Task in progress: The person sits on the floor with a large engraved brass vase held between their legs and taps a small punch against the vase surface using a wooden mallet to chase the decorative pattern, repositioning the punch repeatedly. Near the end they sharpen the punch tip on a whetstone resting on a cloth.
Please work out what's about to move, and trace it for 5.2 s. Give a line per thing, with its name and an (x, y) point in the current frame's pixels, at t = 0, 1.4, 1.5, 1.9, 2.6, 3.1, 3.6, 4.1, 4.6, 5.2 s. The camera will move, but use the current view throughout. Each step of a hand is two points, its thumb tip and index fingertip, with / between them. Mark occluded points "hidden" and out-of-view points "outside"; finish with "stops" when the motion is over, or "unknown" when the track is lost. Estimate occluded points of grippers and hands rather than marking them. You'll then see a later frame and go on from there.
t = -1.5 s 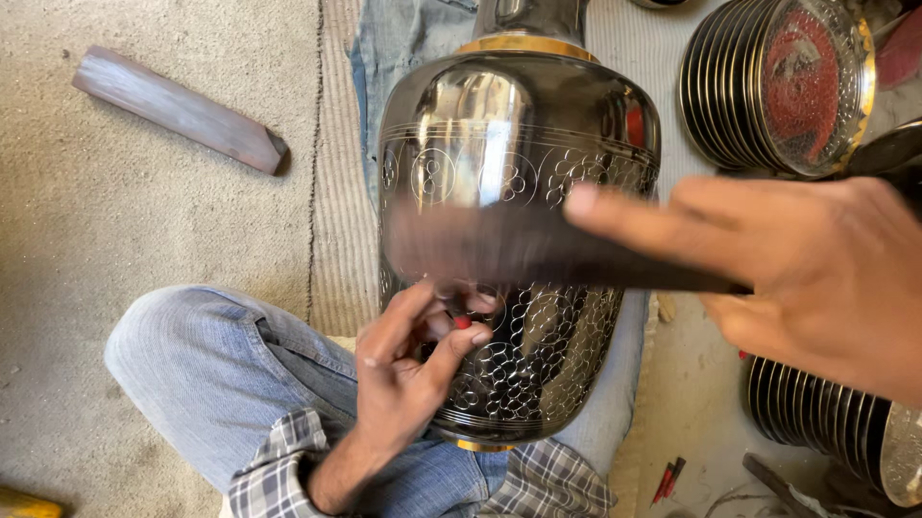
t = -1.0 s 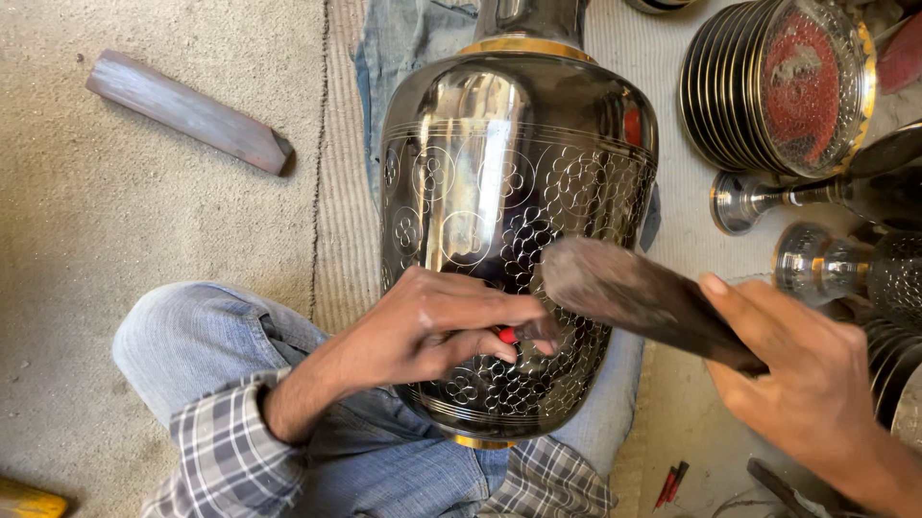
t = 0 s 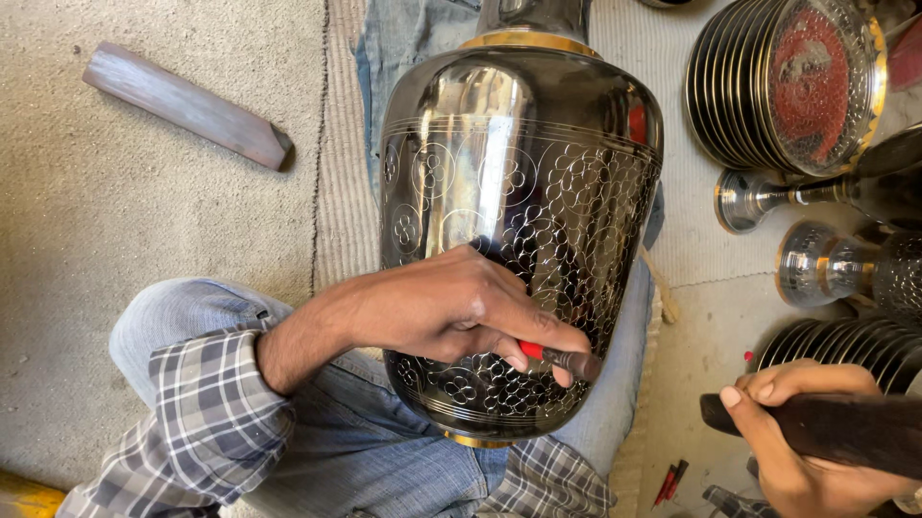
dark wooden mallet stick: (836, 429) (425, 118) (513, 252) (609, 262) (789, 345) (721, 374) (757, 364) (623, 268) (585, 253) (692, 338)
small metal punch with red band: (547, 355) (428, 311) (444, 314) (486, 303) (535, 336) (558, 339) (549, 341) (491, 302) (474, 303) (547, 332)
left hand: (502, 343)/(580, 342) (462, 316)/(406, 287) (465, 312)/(422, 283) (491, 326)/(496, 287) (510, 339)/(556, 324) (540, 351)/(597, 331) (504, 337)/(579, 322) (505, 317)/(509, 259) (492, 313)/(475, 284) (502, 333)/(569, 308)
right hand: (736, 385)/(803, 374) (629, 232)/(546, 114) (676, 246)/(525, 204) (734, 292)/(638, 210) (715, 364)/(752, 330) (695, 390)/(775, 358) (710, 374)/(716, 363) (694, 314)/(673, 226) (726, 274)/(657, 211) (710, 377)/(766, 309)

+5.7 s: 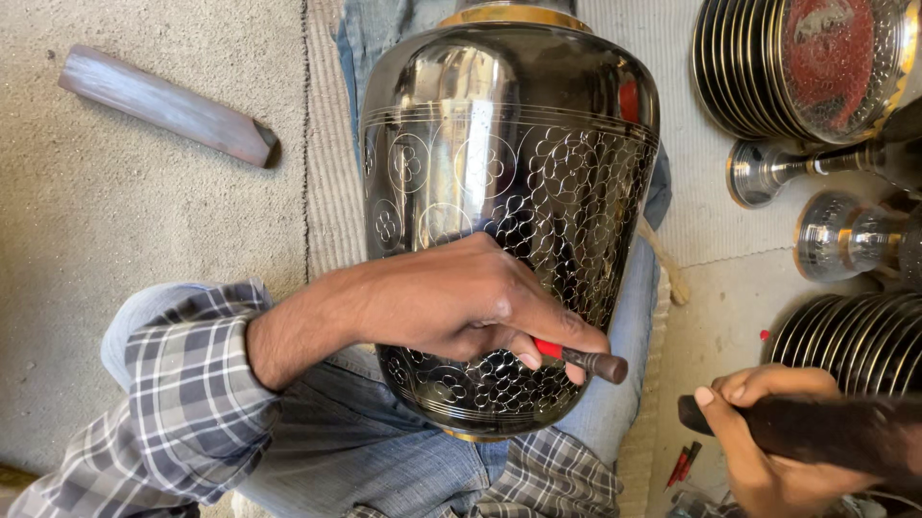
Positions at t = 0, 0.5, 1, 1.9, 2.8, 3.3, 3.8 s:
dark wooden mallet stick: (821, 429) (711, 368) (805, 430) (666, 240) (721, 289) (796, 403) (639, 269)
small metal punch with red band: (568, 354) (583, 328) (576, 356) (493, 276) (533, 318) hidden hidden
left hand: (519, 344)/(603, 341) (567, 350)/(630, 323) (524, 343)/(611, 347) (510, 300)/(501, 241) (517, 333)/(557, 298) (470, 489)/(501, 491) (489, 502)/(513, 509)
right hand: (703, 391)/(766, 369) (667, 392)/(757, 359) (703, 379)/(777, 354) (734, 288)/(749, 197) (721, 359)/(774, 274) (662, 381)/(784, 344) (580, 322)/(594, 299)

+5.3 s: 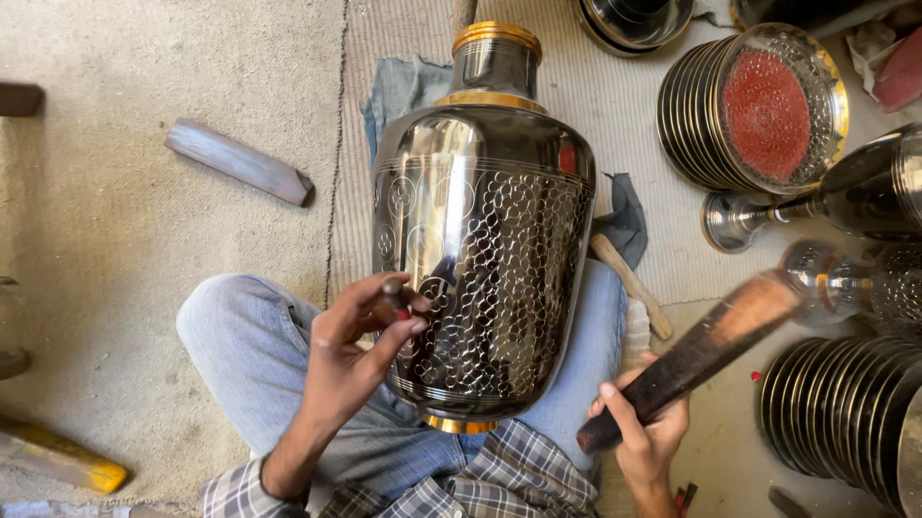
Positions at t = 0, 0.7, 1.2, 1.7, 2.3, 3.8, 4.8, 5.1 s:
dark wooden mallet stick: (691, 360) (734, 356) (809, 443) (657, 440) (717, 459) (799, 361) (773, 403) (637, 382)
small metal punch with red band: (401, 308) (456, 288) (497, 331) (516, 363) (519, 362) (502, 307) (532, 355) (524, 343)
left hand: (413, 324)/(405, 275) (466, 314)/(465, 259) (488, 344)/(522, 314) (477, 344)/(544, 353) (495, 358)/(556, 366) (505, 328)/(522, 276) (491, 348)/(565, 335) (505, 341)/(559, 323)
right hand: (611, 384)/(636, 362) (630, 398)/(658, 377) (678, 435)/(683, 428) (669, 437)/(703, 421) (666, 443)/(687, 426) (686, 369)/(742, 329) (656, 403)/(684, 360) (655, 404)/(705, 370)

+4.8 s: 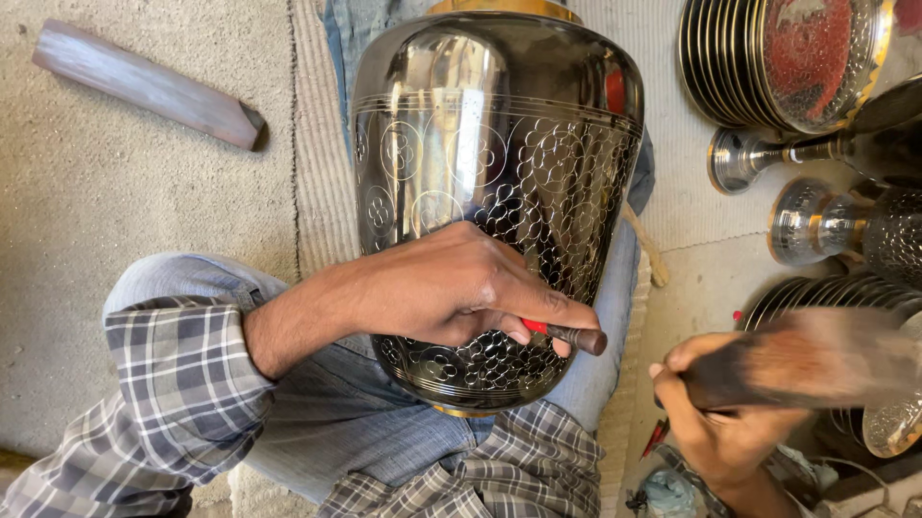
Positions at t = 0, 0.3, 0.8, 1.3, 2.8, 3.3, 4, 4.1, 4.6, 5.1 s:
dark wooden mallet stick: (792, 367) (641, 338) (797, 397) (792, 300) (664, 136) (778, 154) (858, 226) (652, 270) (741, 264) (763, 299)
small metal punch with red band: (552, 331) (543, 318) (563, 314) (543, 290) (474, 244) (499, 262) (513, 272) (512, 278) (532, 286) (563, 294)
left hand: (500, 320)/(595, 313) (517, 313)/(589, 300) (527, 314)/(599, 303) (519, 296)/(580, 268) (496, 261)/(469, 216) (509, 286)/(513, 227) (516, 294)/(537, 241) (515, 298)/(541, 242) (500, 302)/(564, 254) (536, 297)/(603, 280)
right hand: (662, 361)/(705, 324) (655, 357)/(719, 329) (694, 373)/(854, 367) (690, 344)/(772, 292) (744, 217)/(783, 90) (768, 237)/(812, 208) (735, 279)/(755, 249) (715, 300)/(726, 246) (694, 315)/(757, 249) (705, 337)/(798, 300)

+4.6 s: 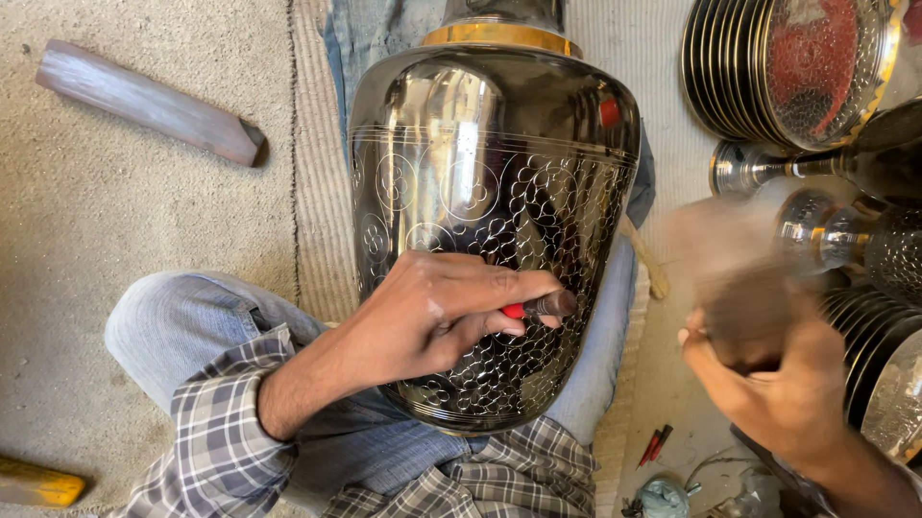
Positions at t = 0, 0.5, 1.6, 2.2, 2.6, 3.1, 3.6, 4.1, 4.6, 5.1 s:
dark wooden mallet stick: (738, 288) (760, 320) (629, 248) (572, 208) (655, 197) (628, 219) (655, 223) (756, 299) (822, 404) (822, 330)
small metal punch with red band: (527, 308) (557, 317) (501, 284) (463, 286) (496, 277) (476, 267) (516, 273) (558, 306) (570, 328) (565, 318)
left hand: (496, 321)/(559, 279) (531, 318)/(596, 306) (500, 295)/(518, 238) (487, 293)/(452, 264) (509, 293)/(508, 248) (495, 275)/(474, 232) (519, 293)/(532, 239) (509, 310)/(588, 288) (534, 329)/(616, 319) (511, 307)/(606, 298)
right hand: (690, 334)/(752, 276) (702, 354)/(794, 325) (706, 284)/(715, 210) (733, 264)/(658, 169) (731, 294)/(677, 187) (714, 258)/(684, 160) (733, 285)/(748, 168) (714, 351)/(787, 289) (717, 360)/(774, 346) (692, 345)/(711, 335)

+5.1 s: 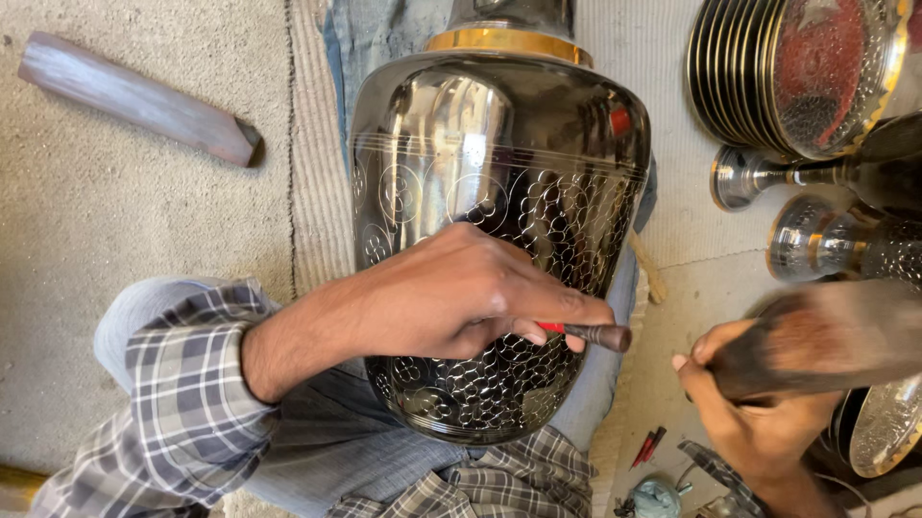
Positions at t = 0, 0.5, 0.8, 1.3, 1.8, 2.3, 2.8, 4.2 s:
dark wooden mallet stick: (821, 342) (645, 239) (670, 180) (591, 178) (572, 187) (643, 254) (865, 381) (629, 207)
small metal punch with red band: (569, 329) (508, 283) (477, 287) (444, 268) (453, 273) (490, 281) (557, 323) (472, 263)
left hand: (513, 315)/(611, 312) (501, 295)/(523, 242) (495, 294)/(489, 248) (473, 279)/(451, 242) (478, 283)/(455, 242) (508, 296)/(510, 241) (509, 307)/(593, 310) (492, 283)/(487, 241)
right hand: (691, 353)/(711, 344) (698, 298)/(722, 213) (718, 257)/(722, 144) (724, 222)/(624, 123) (744, 240)/(641, 154) (763, 291)/(758, 250) (771, 351)/(788, 329) (720, 259)/(676, 164)

